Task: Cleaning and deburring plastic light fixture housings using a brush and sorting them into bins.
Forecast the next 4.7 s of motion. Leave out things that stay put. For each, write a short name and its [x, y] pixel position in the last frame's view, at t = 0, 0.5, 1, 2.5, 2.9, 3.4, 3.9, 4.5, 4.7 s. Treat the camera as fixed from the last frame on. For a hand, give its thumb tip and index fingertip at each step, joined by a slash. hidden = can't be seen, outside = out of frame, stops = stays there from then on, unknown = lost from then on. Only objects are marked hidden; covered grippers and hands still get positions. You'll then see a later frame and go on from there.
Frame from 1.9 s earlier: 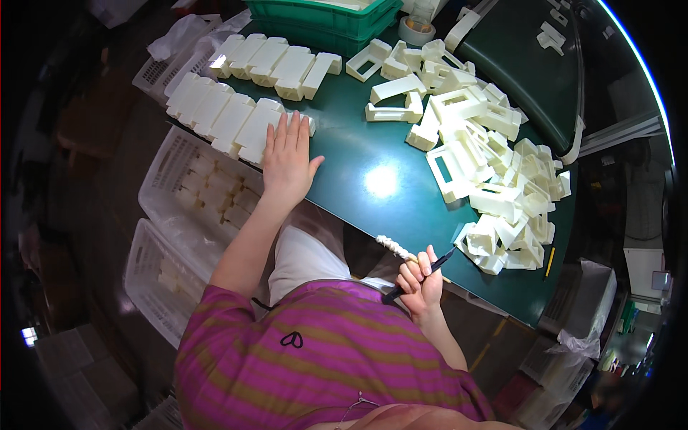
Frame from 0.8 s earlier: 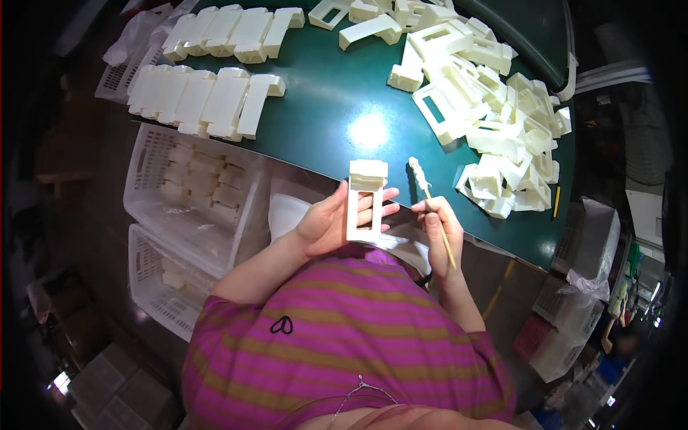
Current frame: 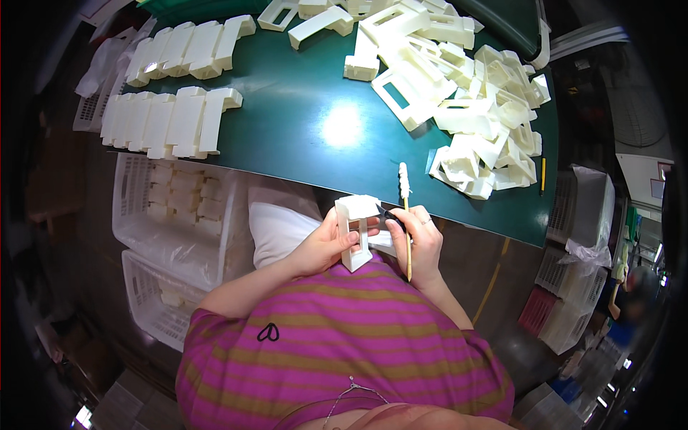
wooden stick brush with white wrapped tip: [406, 215] [428, 245] [451, 267] [437, 250] [434, 212] [422, 206] [419, 208] [424, 254] [435, 252]
black deburring knife: [392, 219] [415, 248] [448, 296] [449, 277] [448, 235] [440, 226] [435, 228] [429, 271] [435, 263]
white plastic housing: [356, 228] [378, 248] [399, 243] [375, 203] [294, 127] [257, 127] [250, 128] [242, 130] [242, 130]
white plastic housing: [320, 25] [320, 25] [320, 25] [320, 25] [320, 25] [320, 25] [327, 20] [361, 198] [390, 237]
left hand: [357, 231]/[364, 204] [377, 259]/[387, 226] [400, 257]/[408, 225] [376, 236]/[373, 192] [279, 133]/[287, 105] [270, 169]/[268, 153] [307, 64]/[306, 33] [370, 201]/[378, 181] [389, 220]/[407, 219]
right hand: [393, 222]/[396, 212] [412, 250]/[417, 244] [458, 287]/[438, 280] [466, 250]/[439, 270] [467, 212]/[439, 236] [454, 200]/[431, 229] [448, 202]/[427, 229] [440, 249]/[423, 270] [448, 245]/[426, 258]

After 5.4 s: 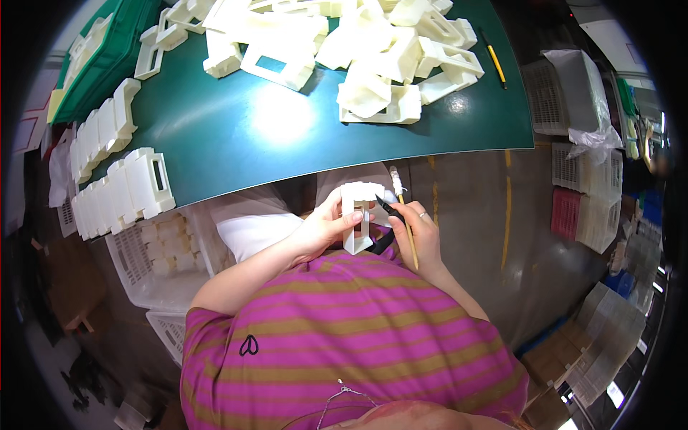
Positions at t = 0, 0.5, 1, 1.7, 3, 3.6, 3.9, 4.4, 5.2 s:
wooden stick brush with white wrapped tip: [404, 213] [410, 217] [424, 221] [422, 202] [383, 190] [378, 194] [387, 185] [354, 177] [341, 161]
black deburring knife: [390, 211] [398, 212] [436, 249] [442, 219] [401, 197] [391, 202] [399, 194] hidden hidden
white plastic housing: [360, 215] [364, 219] [364, 216] [349, 196] [274, 170] [167, 145] [163, 168] stops
white plastic housing: [148, 55] [148, 55] [148, 55] [148, 55] [148, 55] [148, 55] [157, 39] [151, 25] [229, 195]
left hand: [362, 211]/[366, 190] [367, 217]/[371, 197] [367, 214]/[374, 191] [348, 229]/[342, 176] [275, 204]/[247, 171] [168, 123]/[138, 120] [161, 55]/[143, 47] [156, 32]/[139, 35] [223, 191]/[231, 161]
right hand: [395, 219]/[396, 207] [401, 220]/[402, 209] [442, 228]/[420, 241] [449, 189]/[430, 223] [401, 169]/[396, 204] [389, 173]/[388, 206] [399, 164]/[395, 197] [375, 143]/[380, 171] [366, 126]/[366, 143]

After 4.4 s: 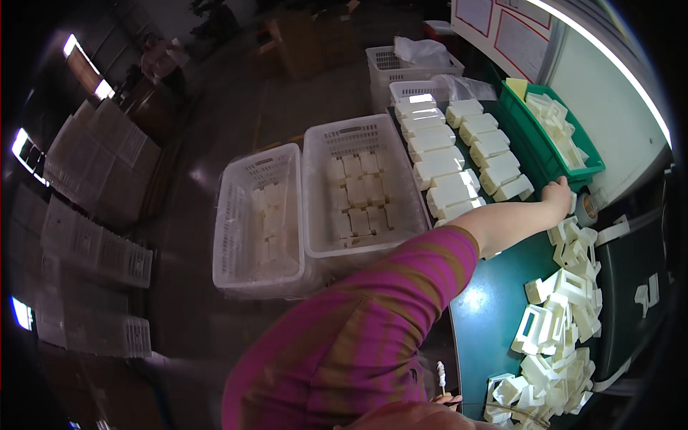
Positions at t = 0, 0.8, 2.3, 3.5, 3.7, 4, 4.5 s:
wooden stick brush with white wrapped tip: [442, 382] [446, 366] [446, 405] [427, 415] [425, 414] [416, 421] [429, 418]
white plastic housing: [570, 203] [469, 316] [449, 364] [422, 383] [420, 383] [427, 388] [423, 385]
left hand: [563, 208]/[564, 190] [478, 318]/[490, 317] [450, 361]/[448, 364] [432, 385]/[434, 385] [428, 385]/[433, 385] [432, 389]/[441, 389] [434, 386]/[435, 387]
right hand: [467, 394]/[447, 399] [473, 382]/[462, 385] [459, 407]/[443, 407] [426, 406]/[433, 405] [425, 407]/[430, 406] [420, 414]/[421, 413] [427, 410]/[434, 410]

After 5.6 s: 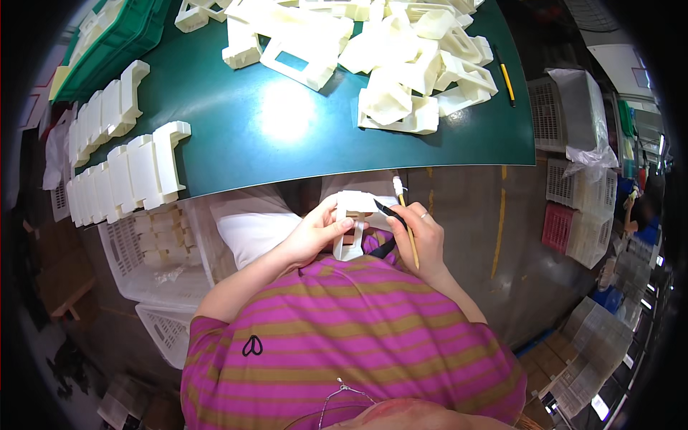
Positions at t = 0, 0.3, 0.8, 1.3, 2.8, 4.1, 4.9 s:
wooden stick brush with white wrapped tip: [405, 217] [407, 215] [389, 214] [382, 202] [379, 183] [347, 199] [348, 167]
black deburring knife: [390, 213] [390, 208] [387, 224] [407, 232] [399, 201] [380, 210] [378, 186]
white plastic housing: [351, 223] [349, 218] [317, 204] [305, 196] [275, 185] [250, 175] [207, 139]
left hand: [353, 221]/[361, 199] [346, 215]/[357, 191] [321, 222]/[314, 185] [315, 215]/[303, 180] [266, 187]/[270, 158] [232, 151]/[256, 136] [257, 164]/[249, 146]
right hand: [392, 220]/[394, 210] [400, 211]/[398, 212] [395, 199]/[385, 231] [411, 212]/[391, 234] [406, 165]/[395, 202] [378, 171]/[375, 214] [379, 141]/[386, 180]

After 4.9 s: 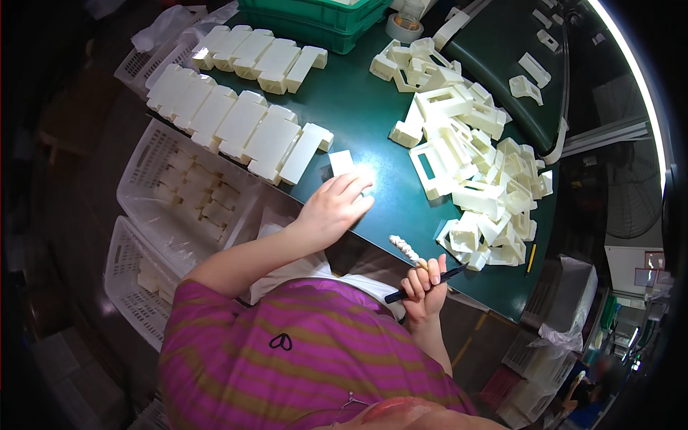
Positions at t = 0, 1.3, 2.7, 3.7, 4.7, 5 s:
wooden stick brush with white wrapped tip: [414, 259] [568, 112] [428, 317] [436, 317] [436, 301] [424, 307]
black deburring knife: [426, 284] [557, 111] [416, 315] [433, 337] [443, 316] [430, 320]
white plastic housing: [343, 166] [322, 168] stops
white plastic housing: [526, 89] [537, 112] [405, 305] [401, 275] [396, 275] [388, 267]
left hand: [364, 214]/[370, 198] [374, 252]/[387, 243] [398, 308]/[405, 291] [395, 287]/[397, 261] [391, 293]/[396, 258] [386, 286]/[389, 248]
right hand: [443, 255]/[435, 282] [551, 113]/[557, 109] [412, 321]/[419, 314] [453, 330]/[437, 328] [455, 295]/[444, 310] [445, 298]/[428, 312]

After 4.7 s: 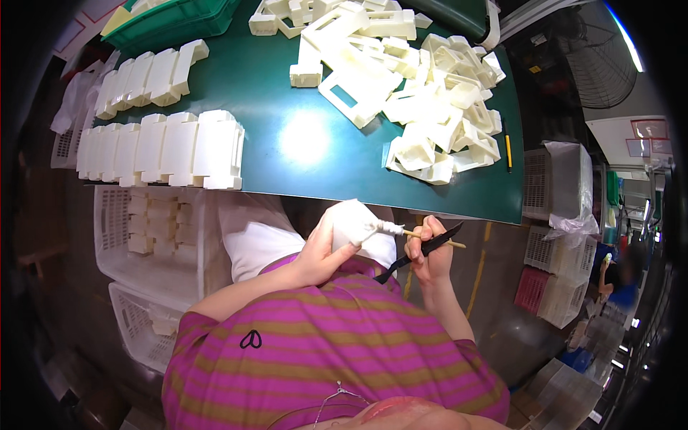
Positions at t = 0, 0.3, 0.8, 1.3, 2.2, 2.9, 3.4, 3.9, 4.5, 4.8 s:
wooden stick brush with white wrapped tip: [413, 233] [401, 245] [405, 215] [409, 211] outside [452, 224] [415, 256] [404, 251] [426, 253] [414, 262]
black deburring knife: [427, 247] [413, 257] [422, 236] [426, 233] outside [451, 250] [403, 256] [388, 250] [426, 273] [422, 277]
white plastic housing: [350, 225] [340, 219] [246, 42] [206, 72] [199, 70] stops
white plastic housing: outside outside outside outside outside [350, 240] [359, 242] [361, 249] [365, 242] [360, 225]
left hand: [357, 244]/[349, 206] [351, 238]/[337, 198] [246, 44]/[235, 30] [212, 87]/[221, 74] [333, 173]/[340, 167] [346, 234]/[368, 219] [346, 217]/[373, 223] [363, 240]/[368, 232] [360, 234]/[370, 222] [361, 244]/[357, 212]
right hand: [431, 219]/[425, 240] [420, 227]/[407, 248] [427, 206]/[427, 223] [432, 201]/[430, 216] outside [436, 252]/[427, 239] [401, 264]/[402, 246] [386, 258]/[390, 242] [434, 258]/[417, 248] [439, 263]/[417, 265]

